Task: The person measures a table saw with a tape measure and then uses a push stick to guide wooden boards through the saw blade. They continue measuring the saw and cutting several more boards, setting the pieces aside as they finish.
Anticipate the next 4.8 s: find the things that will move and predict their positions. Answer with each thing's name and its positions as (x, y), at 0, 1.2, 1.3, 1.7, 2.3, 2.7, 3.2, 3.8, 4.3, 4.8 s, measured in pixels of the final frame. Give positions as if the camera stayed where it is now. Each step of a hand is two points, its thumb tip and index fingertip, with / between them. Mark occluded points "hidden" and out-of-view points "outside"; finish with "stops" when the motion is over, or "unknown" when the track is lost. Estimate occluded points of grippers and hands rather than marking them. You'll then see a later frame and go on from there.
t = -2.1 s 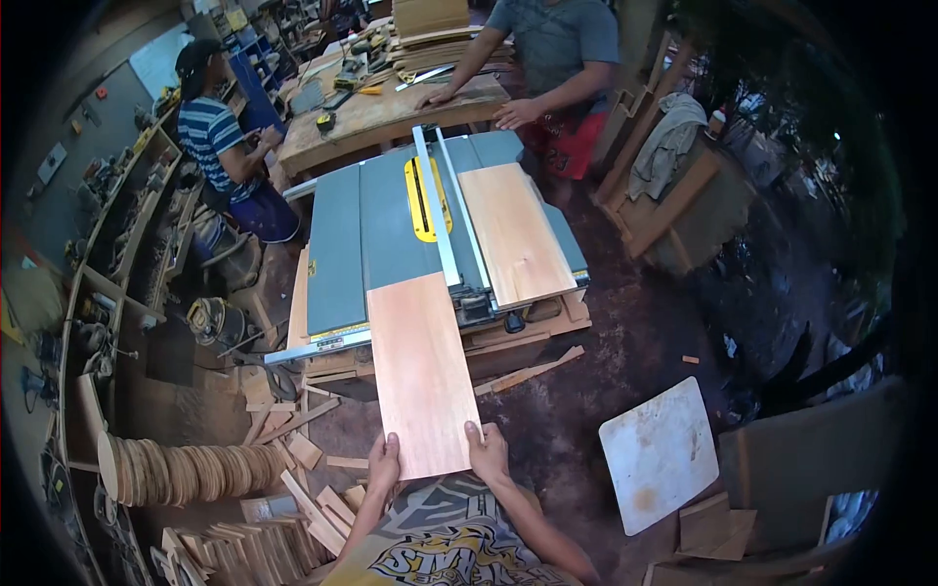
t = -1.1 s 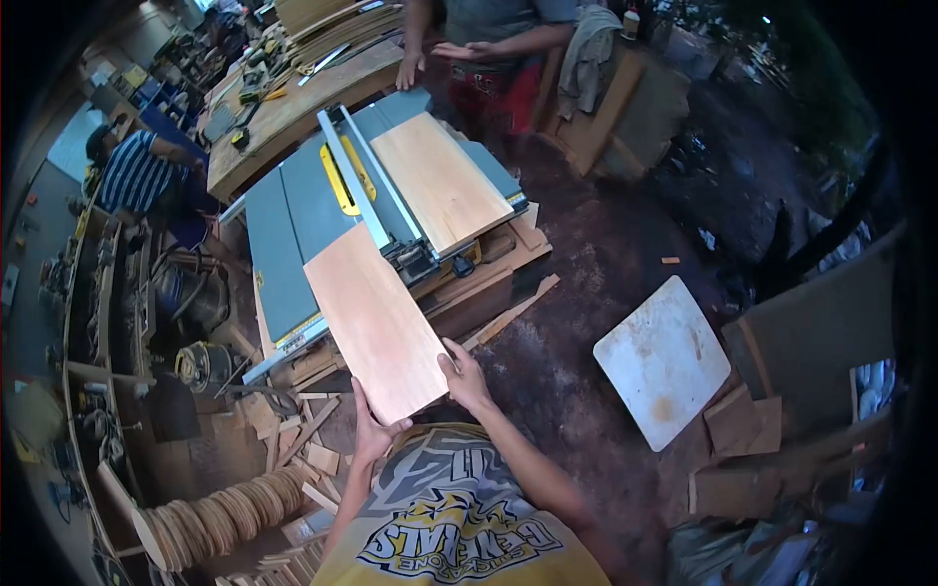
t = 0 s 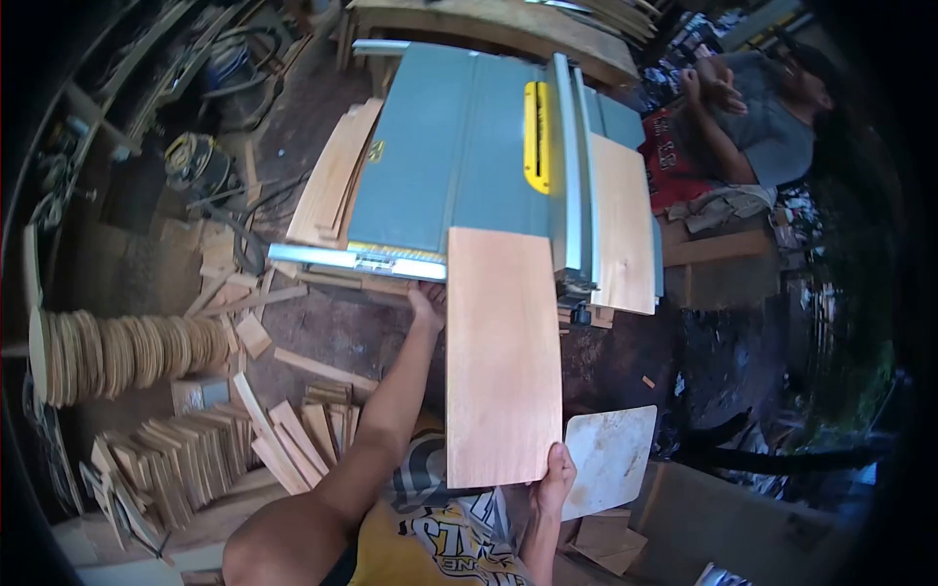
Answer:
light wooden board: (504, 356) (464, 338) (441, 324) (427, 246) (464, 256) (488, 293) (492, 289) (497, 292) stops
black push stick: hidden (746, 84) (746, 84) (746, 84) (743, 186) (682, 343) (569, 376) (535, 398) (543, 393) (561, 385)
left hand: (411, 273)/(431, 278) (405, 359)/(415, 357) (385, 353)/(400, 349) (378, 263)/(377, 260) (430, 260)/(418, 268) (454, 300)/(447, 305) (457, 286)/(449, 289) (451, 296)/(455, 281) (453, 291)/(462, 278) (442, 287)/(451, 277)
right hand: (561, 444)/(542, 444) (527, 418)/(523, 420) (571, 384)/(564, 381) (685, 192)/(707, 176) (699, 181)/(710, 179) (593, 373)/(605, 358) (516, 391)/(519, 392) (534, 387)/(536, 395) stops

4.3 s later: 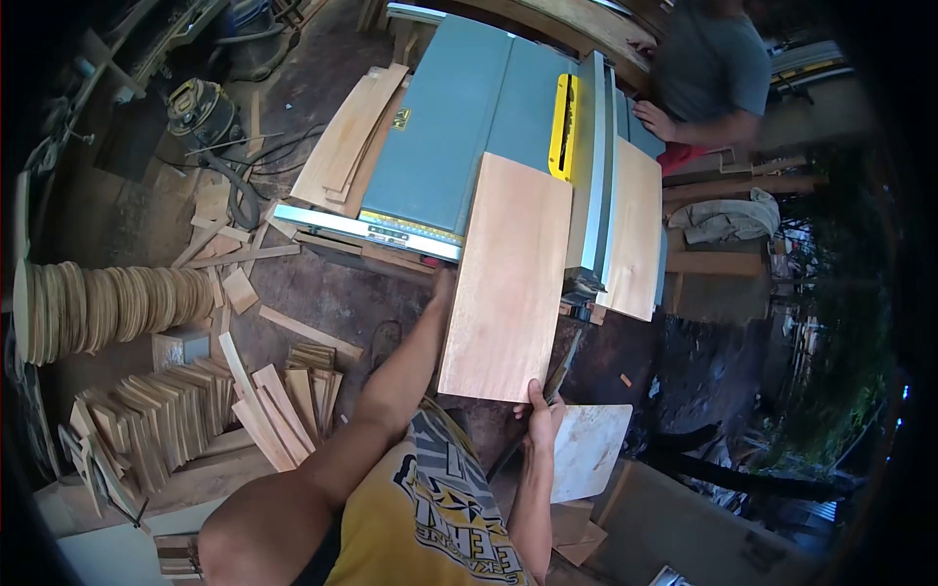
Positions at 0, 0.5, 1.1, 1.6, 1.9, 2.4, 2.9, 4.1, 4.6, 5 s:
light wooden board: (507, 278) (511, 278) (511, 271) (523, 253) (527, 250) (528, 241) (532, 227) (538, 204) (541, 195) (543, 188)
black push stick: (551, 390) (570, 385) (579, 387) (576, 371) (578, 369) (599, 388) (700, 443) (614, 414) (642, 387) (654, 395)
left hand: (458, 270)/(467, 259) (446, 265)/(456, 255) (466, 390)/(443, 321) (452, 360)/(475, 290) (455, 357)/(474, 288) (455, 348)/(477, 284) (457, 333)/(480, 265) (468, 302)/(486, 234) (470, 285)/(489, 219) (474, 273)/(491, 210)
right hand: (533, 379)/(531, 384) (532, 378)/(530, 389) (527, 370)/(525, 377) (527, 346)/(537, 341) (530, 345)/(541, 338) (532, 377)/(556, 367) (633, 423)/(635, 415) (537, 479)/(561, 444) (552, 461)/(581, 416) (565, 466)/(590, 417)

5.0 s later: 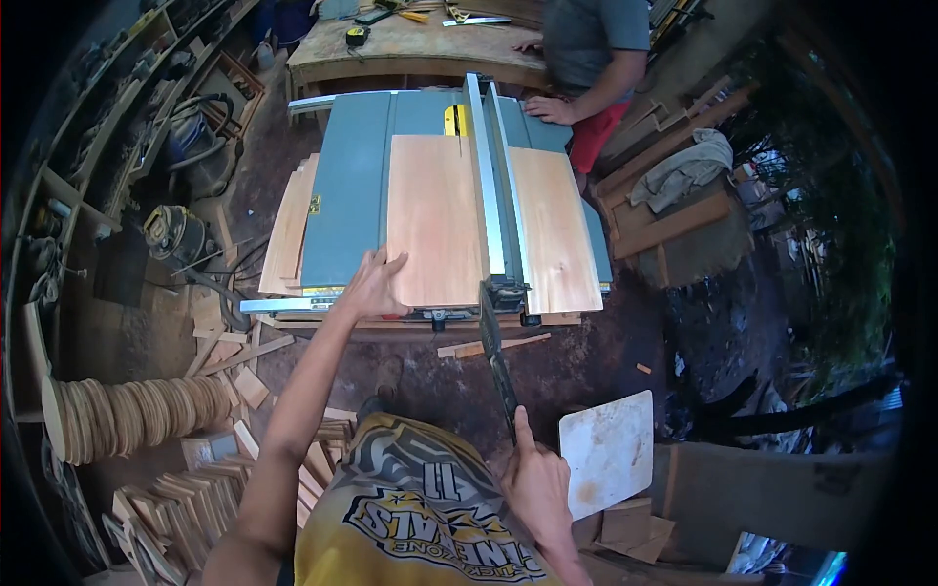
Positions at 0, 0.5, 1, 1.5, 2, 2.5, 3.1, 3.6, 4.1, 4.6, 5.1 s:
light wooden board: (437, 218) (436, 210) (436, 198) (433, 188) (432, 176) (434, 166) (432, 150) (431, 138) (430, 125) (430, 119) (429, 110)
black push stick: (498, 359) (494, 332) (490, 312) (486, 290) (485, 274) (484, 255) (480, 228) (477, 202) (474, 183) (472, 171) (471, 159)
left hand: (401, 312)/(400, 255) (402, 302)/(401, 246) (403, 290)/(400, 231) (402, 277)/(401, 221) (404, 264)/(402, 210) (407, 252)/(385, 193) (407, 231)/(391, 176) unknown
right hand: (516, 462)/(527, 408) (506, 445)/(522, 385) (499, 425)/(519, 366) (504, 402)/(516, 349) (504, 380)/(514, 329) (498, 363)/(513, 310) (501, 329)/(509, 279) (493, 294)/(507, 249) (496, 262)/(503, 227) (494, 245)/(503, 208) (495, 225)/(502, 193)

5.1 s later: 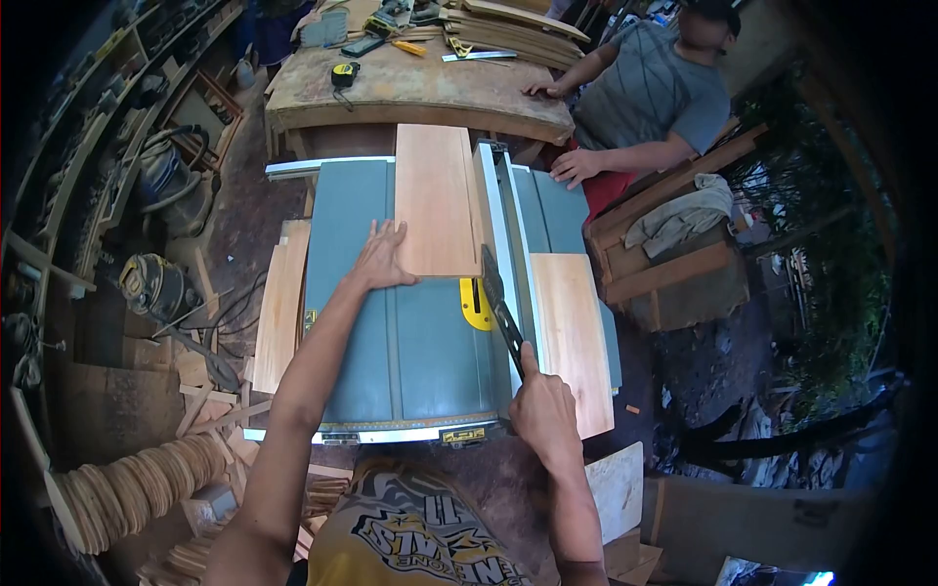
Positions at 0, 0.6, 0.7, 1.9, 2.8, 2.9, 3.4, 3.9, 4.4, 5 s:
light wooden board: (438, 198) (433, 179) (432, 184) (393, 409) (466, 435) (466, 436) (464, 420) (464, 407) (461, 390) (458, 371)
black push stick: (501, 305) (494, 228) (491, 204) (452, 452) (523, 482) (521, 482) (519, 474) (520, 459) (517, 438) (523, 490)
thin wooden strip: hidden (463, 141) (457, 130) (527, 131) stops
left hand: (415, 283)/(399, 222) (413, 259)/(400, 202) (412, 266)/(398, 209) (374, 489)/(356, 464) (449, 521)/(424, 484) (451, 523)/(426, 484) (442, 507)/(420, 469) (439, 495)/(429, 458) (440, 483)/(426, 441) (436, 463)/(424, 422)
right hand: (529, 396)/(535, 350) (527, 284)/(521, 255) (524, 250)/(516, 230) (488, 523)/(486, 483) (528, 551)/(539, 518) (528, 551)/(538, 518) (523, 548)/(536, 512) (527, 535)/(537, 497) (527, 518)/(537, 478) (545, 562)/(550, 528)

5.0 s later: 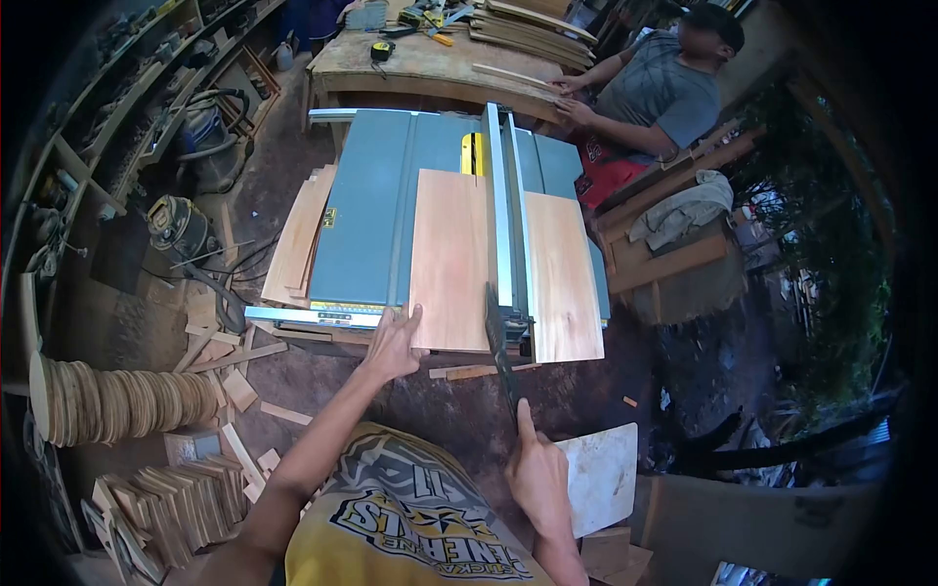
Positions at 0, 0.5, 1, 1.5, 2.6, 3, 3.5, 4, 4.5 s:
light wooden board: (451, 259) (451, 240) (450, 223) (452, 204) (453, 168) (453, 155) (452, 142) (451, 122) (433, 130)
black push stick: (501, 352) (498, 356) (499, 339) (496, 304) (495, 247) (493, 225) (490, 203) (488, 171) (492, 96)
thin wooden strip: hidden hidden hidden hidden hidden hidden hidden (472, 101) (465, 55)
left hand: (422, 353)/(415, 306) (423, 332)/(416, 284) (425, 310)/(417, 263) (425, 286)/(419, 241) (427, 236)/(423, 198) (429, 221)/(424, 185) (430, 203)/(426, 170) (432, 178)/(436, 149) (402, 185)/(410, 157)
right hand: (523, 450)/(529, 404) (521, 463)/(525, 414) (521, 446)/(526, 392) (514, 408)/(521, 356) (510, 332)/(520, 289) (512, 301)/(516, 266) (512, 270)/(514, 241) (508, 229)/(510, 200) (504, 109)/(501, 101)

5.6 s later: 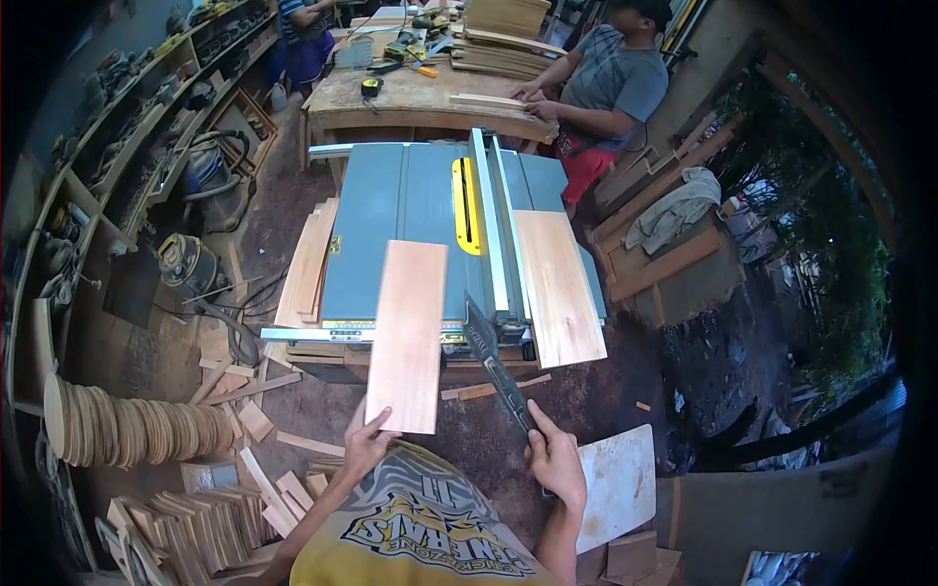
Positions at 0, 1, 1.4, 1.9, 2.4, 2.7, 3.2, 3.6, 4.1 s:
light wooden board: (407, 335) (457, 319) (457, 304) (455, 285) (456, 263) (457, 250) (453, 235) (452, 224) (449, 213)
black push stick: (500, 372) (485, 361) (482, 341) (484, 326) (505, 370) (502, 351) (496, 320) (490, 292) (492, 278)
left hand: (392, 430)/(392, 407) (442, 417)/(423, 380) (437, 397)/(423, 360) (442, 376)/(425, 340) (441, 343)/(425, 309) (441, 327)/(424, 293) (440, 311)/(422, 275) (439, 303)/(432, 274) (437, 286)/(431, 257)
right hand: (536, 433)/(532, 403) (514, 433)/(515, 405) (511, 420)/(513, 383) (513, 400)/(513, 369) (530, 454)/(532, 415) (521, 440)/(527, 396) (517, 413)/(525, 366) (521, 379)/(521, 336) (521, 356)/(523, 318)

